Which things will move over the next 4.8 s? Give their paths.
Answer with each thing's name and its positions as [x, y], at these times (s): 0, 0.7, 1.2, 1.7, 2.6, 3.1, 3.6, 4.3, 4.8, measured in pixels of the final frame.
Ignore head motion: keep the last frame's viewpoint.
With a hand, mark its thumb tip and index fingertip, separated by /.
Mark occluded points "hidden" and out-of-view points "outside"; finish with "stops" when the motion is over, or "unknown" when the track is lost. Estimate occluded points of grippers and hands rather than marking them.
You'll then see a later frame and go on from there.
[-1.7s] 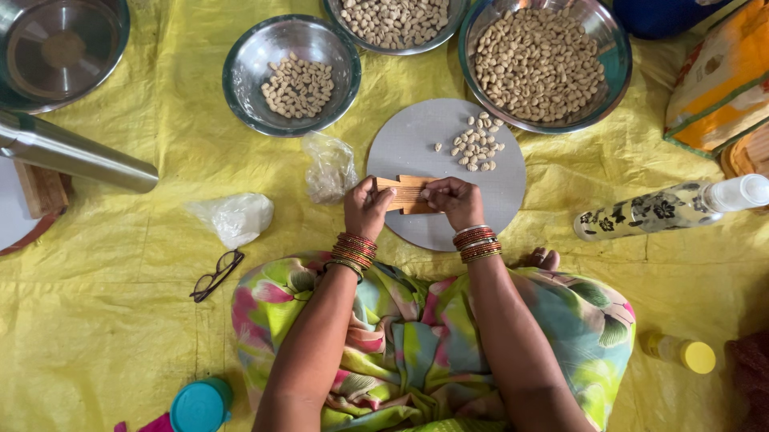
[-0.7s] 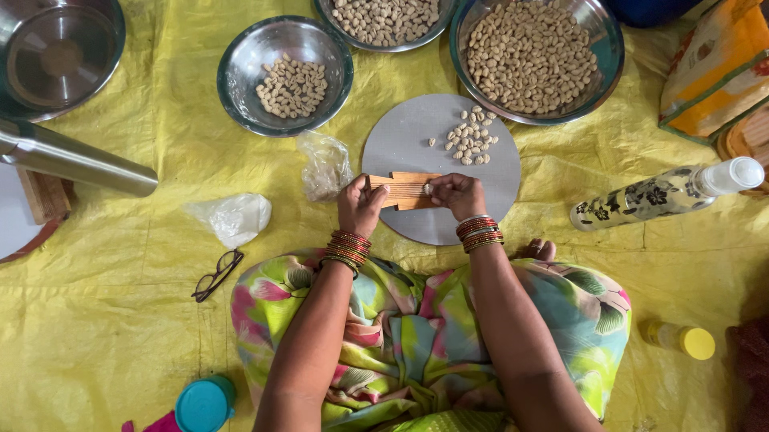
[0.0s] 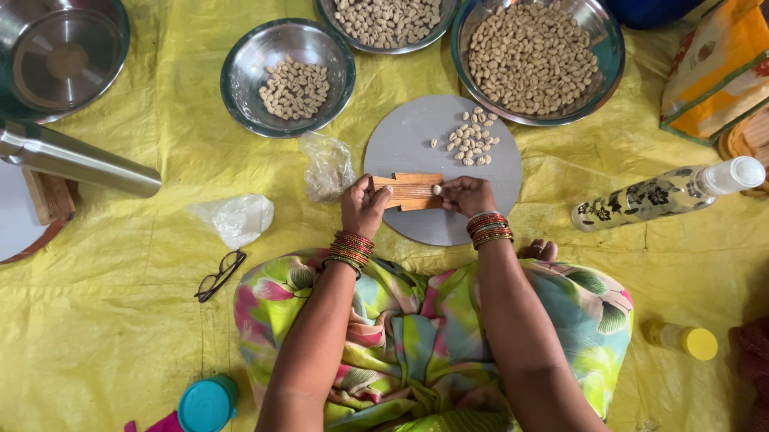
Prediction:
small dough piece: [436, 190] [441, 188] [441, 183] [438, 172] [433, 151] stops
left hand: [389, 186]/[380, 197] [384, 182]/[375, 194] [383, 181]/[374, 193] [382, 181]/[369, 195] [391, 185]/[391, 169] [411, 188]/[407, 171] [408, 186]/[418, 199] [404, 182]/[412, 186] [401, 191]/[400, 195]
right hand: [444, 191]/[443, 188] [446, 186]/[444, 188] [450, 175]/[443, 182] [445, 181]/[443, 179] [431, 180]/[430, 163] [407, 203]/[405, 195] [411, 205]/[410, 200] [411, 192]/[412, 186] [465, 162]/[463, 159]

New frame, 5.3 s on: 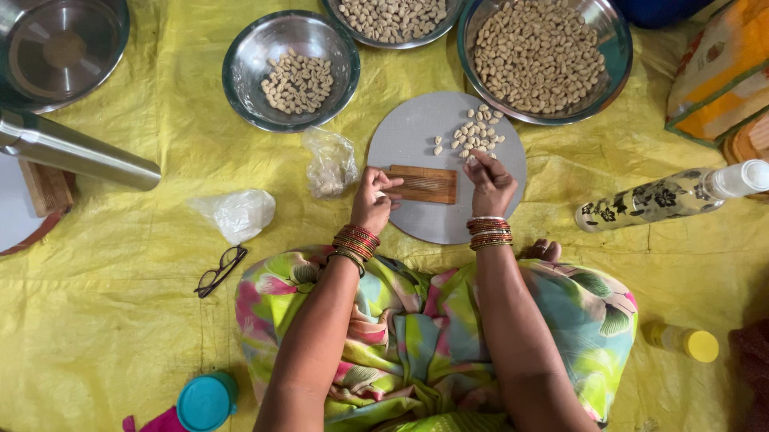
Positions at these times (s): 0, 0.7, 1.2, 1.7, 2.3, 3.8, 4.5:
small dough piece: hidden [477, 159] [470, 158] [463, 160] [444, 174] [433, 188] [444, 188]
left hand: [387, 199]/[385, 181] [374, 188]/[382, 189] [371, 184]/[378, 190] [370, 178]/[363, 180] [377, 179]/[361, 182] [398, 183]/[378, 199] [399, 186]/[381, 201]
right hand: [481, 163]/[476, 152] [476, 156]/[475, 153] [469, 155]/[466, 156] [463, 158]/[459, 155] [443, 176]/[441, 176] [442, 188]/[438, 183] [453, 187]/[450, 185]

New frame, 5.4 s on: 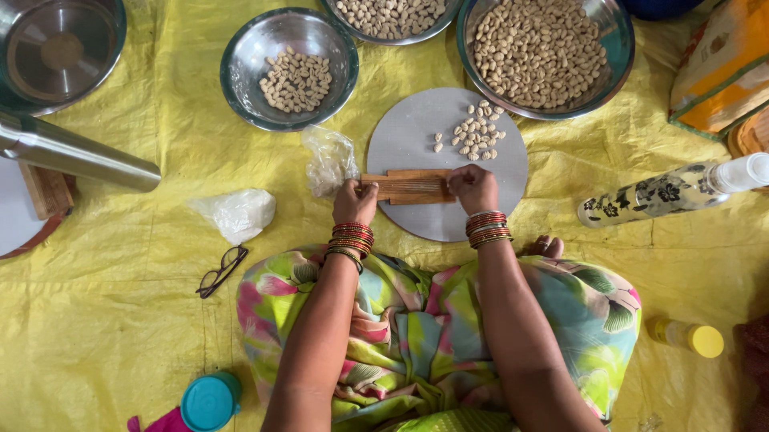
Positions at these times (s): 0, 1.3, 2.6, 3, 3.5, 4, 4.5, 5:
left hand: [375, 185]/[361, 189] [407, 187]/[418, 190] [380, 185]/[386, 174] [377, 181]/[383, 179] [381, 181]/[383, 183] [367, 185]/[352, 183] [378, 185]/[352, 187] [394, 179]/[387, 189]
right hand: [454, 178]/[451, 177] [413, 200]/[407, 190] [463, 166]/[459, 157] [459, 163]/[461, 158] [466, 158]/[455, 164] [458, 163]/[450, 163] [449, 166]/[445, 166] [447, 170]/[443, 170]

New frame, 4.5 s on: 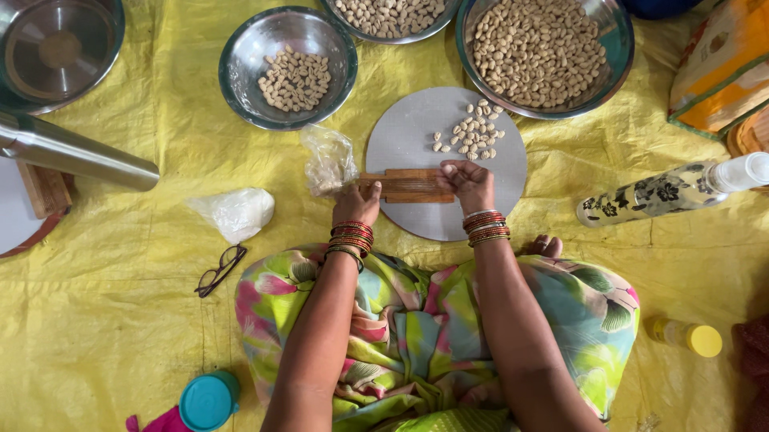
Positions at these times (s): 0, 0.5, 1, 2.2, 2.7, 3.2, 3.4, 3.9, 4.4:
small dough piece: [452, 169] [445, 169] [421, 186] [427, 189] [435, 189] [440, 190] [444, 189] [442, 183] [455, 151]
left hand: [377, 184]/[351, 186] [393, 178]/[387, 189] [389, 179]/[385, 189] [388, 181]/[387, 188] [392, 183]/[391, 189] [393, 184]/[394, 186] [391, 182]/[389, 190] [376, 176]/[370, 195] [367, 202]/[360, 176]
right hand: [449, 165]/[444, 165] [447, 169]/[442, 170] [426, 186]/[422, 180] [436, 190]/[432, 184] [445, 188]/[442, 185] [455, 191]/[448, 187] [454, 191]/[447, 187] [446, 184]/[452, 187] [469, 166]/[463, 158]

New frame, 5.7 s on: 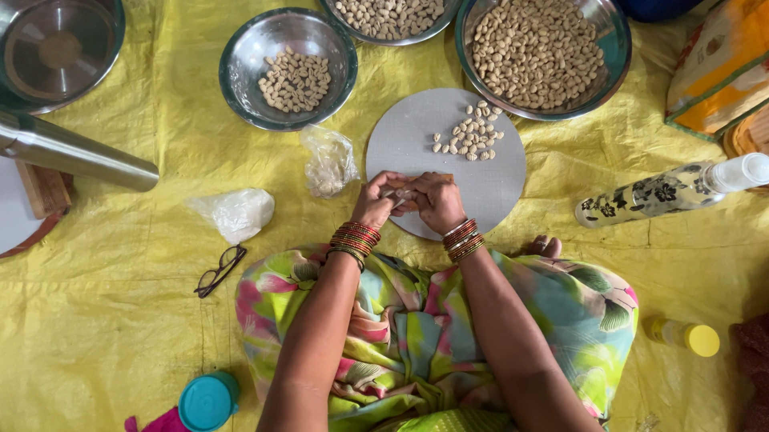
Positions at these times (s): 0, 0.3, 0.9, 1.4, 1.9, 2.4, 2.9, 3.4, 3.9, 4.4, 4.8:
small dough piece: hidden hidden [452, 164] [455, 164] [452, 167] [450, 169] [446, 172] [447, 171] [420, 183] [416, 188] [422, 189]
left hand: [404, 196]/[404, 184] [388, 196]/[385, 175] [367, 190]/[370, 192] [369, 184]/[369, 196] [357, 180]/[350, 182] [372, 193]/[352, 193] [374, 194]/[353, 194] [391, 178]/[380, 187] stops
right hand: [411, 197]/[407, 190] [452, 166]/[449, 156] [455, 163]/[452, 160] [457, 162]/[452, 160] [451, 164]/[447, 161] [458, 158]/[447, 166] [451, 170]/[447, 164] [450, 170]/[445, 171] [430, 182]/[425, 180] [422, 188]/[422, 183] [428, 189]/[427, 185]

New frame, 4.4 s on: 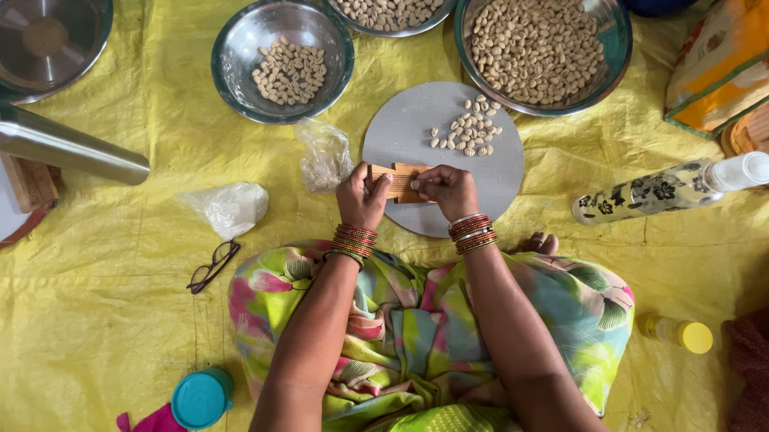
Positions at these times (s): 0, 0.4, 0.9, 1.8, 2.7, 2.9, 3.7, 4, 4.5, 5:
small dough piece: [415, 185] [422, 186] [428, 185] [435, 185] [453, 167] [457, 162] [423, 95] stops
lump of dough: hidden hidden hidden hidden hidden hidden [394, 186] [396, 187] [396, 191] [399, 203]
left hand: [388, 172]/[377, 184] [389, 174]/[378, 186] [390, 174]/[377, 188] [386, 173]/[373, 187] [366, 184]/[360, 192] [363, 193]/[344, 179] [396, 184]/[399, 168] [392, 186]/[399, 165] [398, 178]/[408, 173] [401, 189]/[408, 201]
right hand: [421, 185]/[420, 180] [427, 185]/[426, 181] [437, 185]/[434, 181] [449, 187]/[442, 184] [454, 168]/[450, 166] [462, 161]/[458, 154] [411, 188]/[403, 170] [403, 197]/[395, 174] [408, 198]/[399, 177] [414, 196]/[408, 190]

